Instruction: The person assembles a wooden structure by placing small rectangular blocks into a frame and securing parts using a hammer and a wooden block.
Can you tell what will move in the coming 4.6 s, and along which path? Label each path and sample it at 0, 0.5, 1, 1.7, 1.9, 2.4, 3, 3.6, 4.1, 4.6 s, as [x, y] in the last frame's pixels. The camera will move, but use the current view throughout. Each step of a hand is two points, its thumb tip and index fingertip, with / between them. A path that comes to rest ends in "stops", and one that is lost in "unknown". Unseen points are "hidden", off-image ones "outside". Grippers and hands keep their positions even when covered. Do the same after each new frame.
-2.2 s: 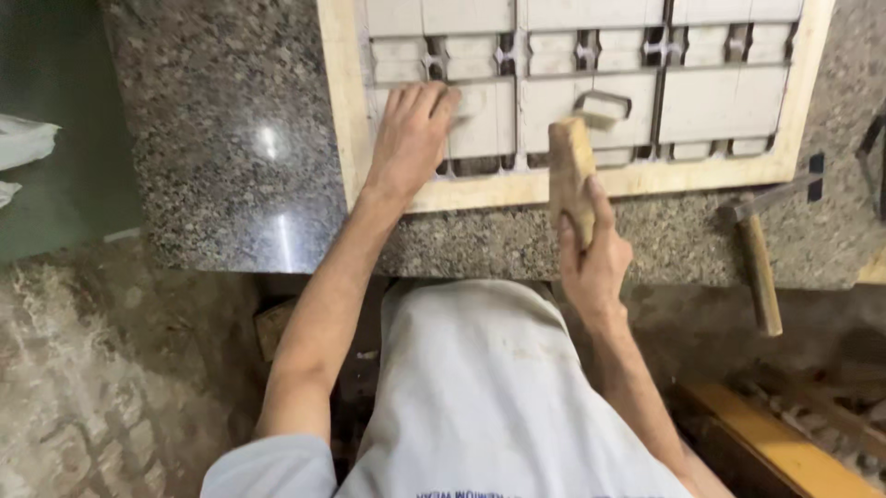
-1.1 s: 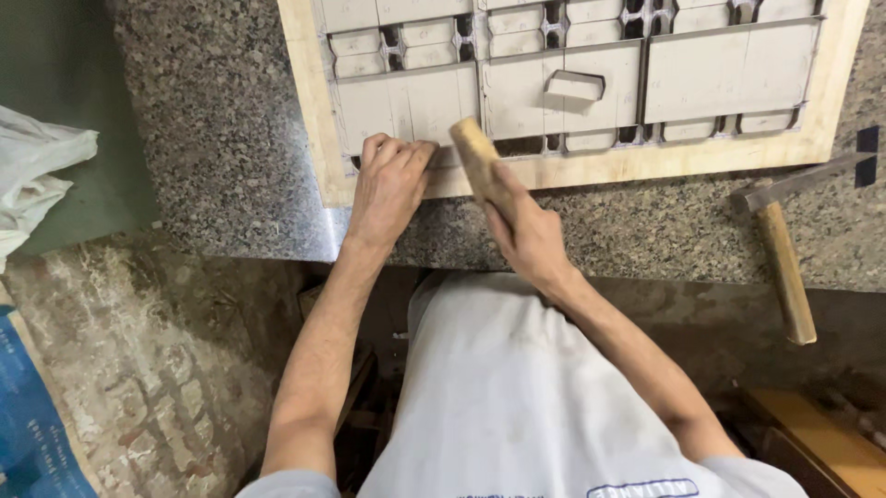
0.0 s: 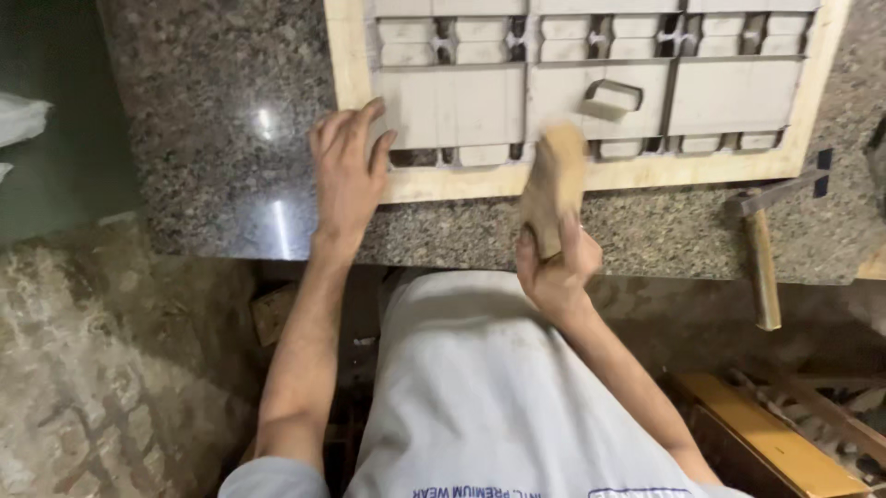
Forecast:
worn wooden striking block: [554, 187] [511, 175] [588, 200] [698, 216] [686, 217] [691, 224] stops
small pale rectangular block: [608, 104] [608, 104] [608, 104] [608, 104] [608, 104] [621, 94] [594, 189] [598, 97] stops
bent dark metal strip: [616, 87] [616, 87] [616, 87] [616, 87] [616, 87] [629, 80] [586, 165] [526, 160] [549, 147] [541, 149]
small dark metal piece: hidden hidden hidden [483, 140] [514, 116] [541, 145] [570, 177] [513, 178] [477, 170] hidden
left hand: [392, 137]/[377, 107] [389, 149]/[385, 128] [451, 152]/[450, 128] [504, 139]/[491, 134] [534, 117]/[525, 110] [639, 107]/[637, 78] [598, 195]/[584, 179] [546, 178]/[534, 169] [495, 164]/[489, 153] [474, 152]/[473, 143]
right hand: [505, 216]/[511, 181] [500, 217]/[514, 175] [577, 240]/[611, 207] [722, 248]/[746, 218] [737, 246]/[745, 212] [773, 236]/[787, 222] [623, 208]/[611, 195] [557, 193]/[548, 159] [559, 163]/[548, 145] [567, 172]/[548, 147]

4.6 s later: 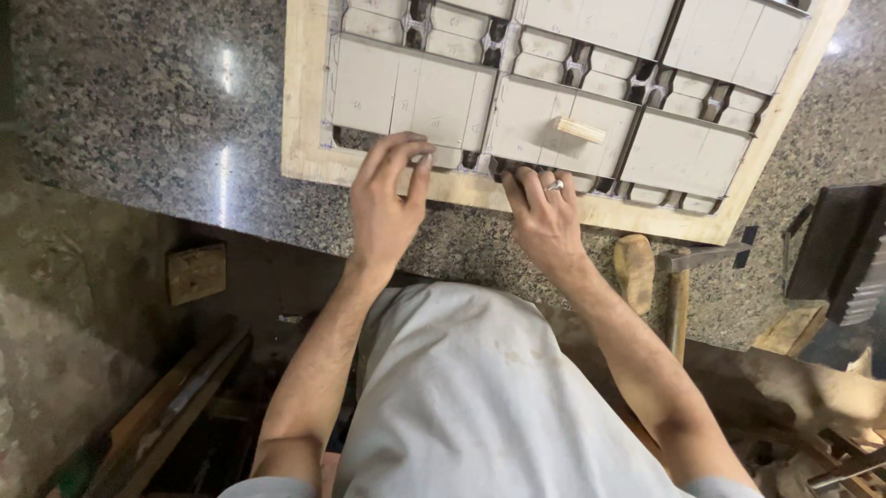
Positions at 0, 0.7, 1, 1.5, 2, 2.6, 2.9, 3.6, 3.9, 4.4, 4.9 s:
worn wooden striking block: [634, 273] [634, 273] [634, 273] [624, 282] [475, 195] [555, 207] [507, 185] [593, 267] [588, 248] [618, 212] [660, 180]
left hand: [427, 160]/[429, 150] [468, 168]/[469, 155] [467, 171]/[471, 155] [439, 135]/[437, 122] [398, 112]/[395, 97] [403, 110]/[398, 99] [404, 110]/[403, 98] [481, 167]/[470, 162] [494, 165]/[487, 161] [475, 166]/[469, 165] [470, 178]/[462, 171]
right hand: [523, 201]/[510, 172] [511, 197]/[504, 169] [580, 230]/[595, 212] [637, 295]/[661, 274] [485, 236]/[503, 193] [533, 243]/[564, 209] [491, 236]/[499, 197] [600, 295]/[630, 269] [607, 276]/[641, 248] [639, 243]/[669, 212] [658, 198]/[673, 183]

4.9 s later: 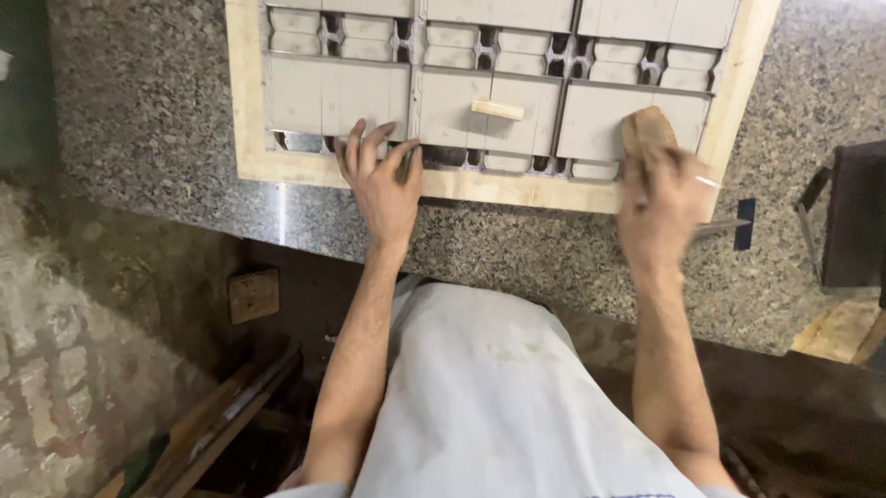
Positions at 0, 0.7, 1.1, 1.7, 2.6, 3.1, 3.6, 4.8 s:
worn wooden striking block: [648, 145] [684, 149] [684, 149] [684, 149] [684, 149] [684, 149] [688, 134] [480, 168]
small pale rectangular block: [497, 109] [518, 120] [493, 88] [452, 133] [443, 134] [499, 144] [509, 136] hidden
left hand: [420, 146]/[411, 140] [320, 175]/[319, 167] [291, 113]/[292, 101] [313, 96]/[311, 82] [315, 91]/[306, 74] [499, 164]/[510, 124] [507, 155]/[518, 130] [439, 128]/[439, 83]
right hand: [615, 149]/[629, 132] [528, 109]/[517, 100] [508, 98]/[507, 75] [476, 147]/[459, 118] [454, 147]/[450, 119] [677, 248]/[743, 234] [675, 196]/[735, 168] [511, 231]/[498, 184]

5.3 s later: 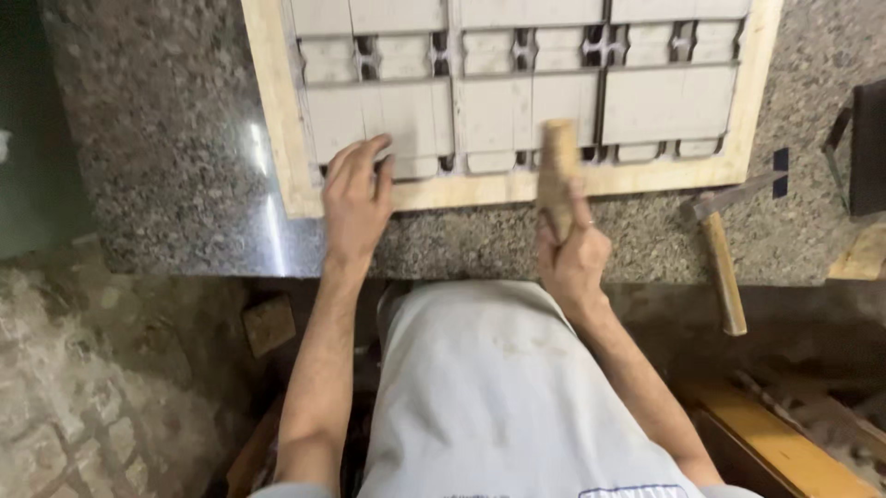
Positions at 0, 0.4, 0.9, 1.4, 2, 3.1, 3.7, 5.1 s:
worn wooden striking block: [559, 173] [608, 140] [614, 95] stops
hammer with wooden handle: [721, 264] [721, 264] [725, 246] [627, 266] [556, 236] [463, 243] [498, 273] [816, 225]
left hand: [392, 166]/[387, 148] [492, 174]/[488, 139] [466, 163]/[460, 136] [441, 184]/[443, 161] [406, 188]/[415, 168] [393, 183]/[400, 157] [413, 199]/[408, 159] [448, 198]/[440, 163]
right hand: [536, 208]/[566, 173] [598, 170]/[627, 136] [720, 251]/[749, 248] [632, 291]/[671, 249] [538, 268]/[573, 232] [443, 273]/[460, 233] [476, 282]/[499, 252] [809, 226]/[841, 213]

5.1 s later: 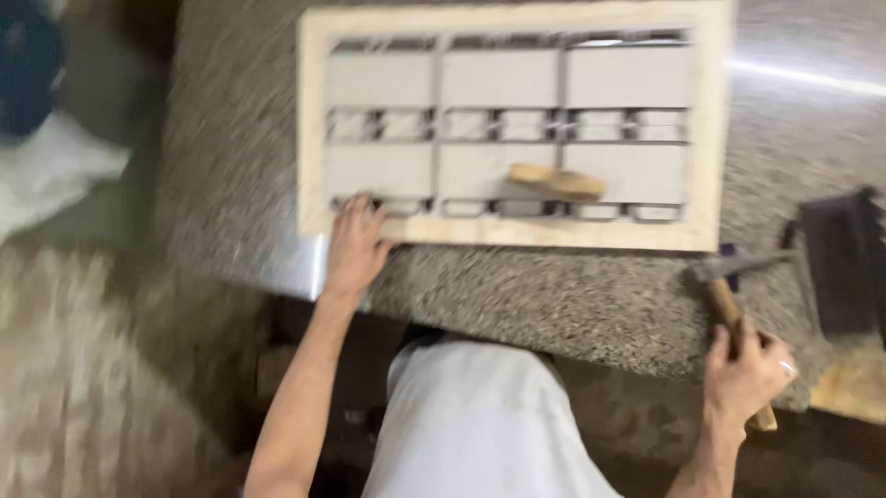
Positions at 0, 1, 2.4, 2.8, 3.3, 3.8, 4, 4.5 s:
hammer with wooden handle: [735, 335] [701, 312] stops
small pale rectangular block: hidden outside outside outside [387, 48] [381, 144] [374, 164] [353, 139]
bent dark metal strip: hidden hidden outside outside [364, 34] [365, 151] [356, 176] [341, 157]
left hand: [388, 244]/[382, 212] [309, 199]/[296, 171] [328, 201]/[332, 188] [325, 179]/[333, 168] [316, 165]/[303, 140] [319, 190]/[304, 161] [315, 188]/[303, 153] [312, 173]/[306, 149]
right hand: [719, 329]/[743, 319] [489, 153]/[486, 137] outside outside [383, 63]/[378, 45] [394, 154]/[378, 141] [380, 174]/[367, 178] [371, 176]/[365, 163]

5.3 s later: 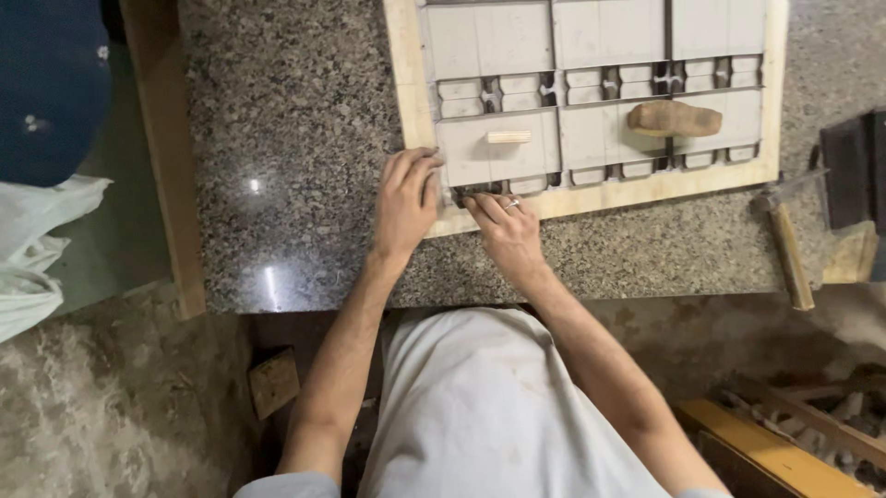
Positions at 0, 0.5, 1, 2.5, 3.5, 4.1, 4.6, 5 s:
worn wooden striking block: [674, 119] [674, 119] [674, 119] [447, 218] [392, 261] [436, 220] [423, 250] [510, 259]
bent dark metal strip: [469, 196] [455, 213] [456, 216] [330, 196] [324, 196] [329, 192] [335, 185] [374, 188]
left hand: [433, 178]/[437, 163] [421, 186]/[425, 176] [421, 184]/[422, 171] [327, 209]/[319, 207] [320, 210]/[311, 206] [320, 209]/[312, 206] [324, 207]/[316, 205] [362, 206]/[356, 197]
right hand: [490, 213]/[473, 195] [465, 223]/[458, 209] [615, 154]/[630, 118] [452, 249]/[444, 252] [414, 274]/[414, 261] [457, 237]/[442, 240] [445, 268]/[432, 265] [528, 272]/[519, 271]

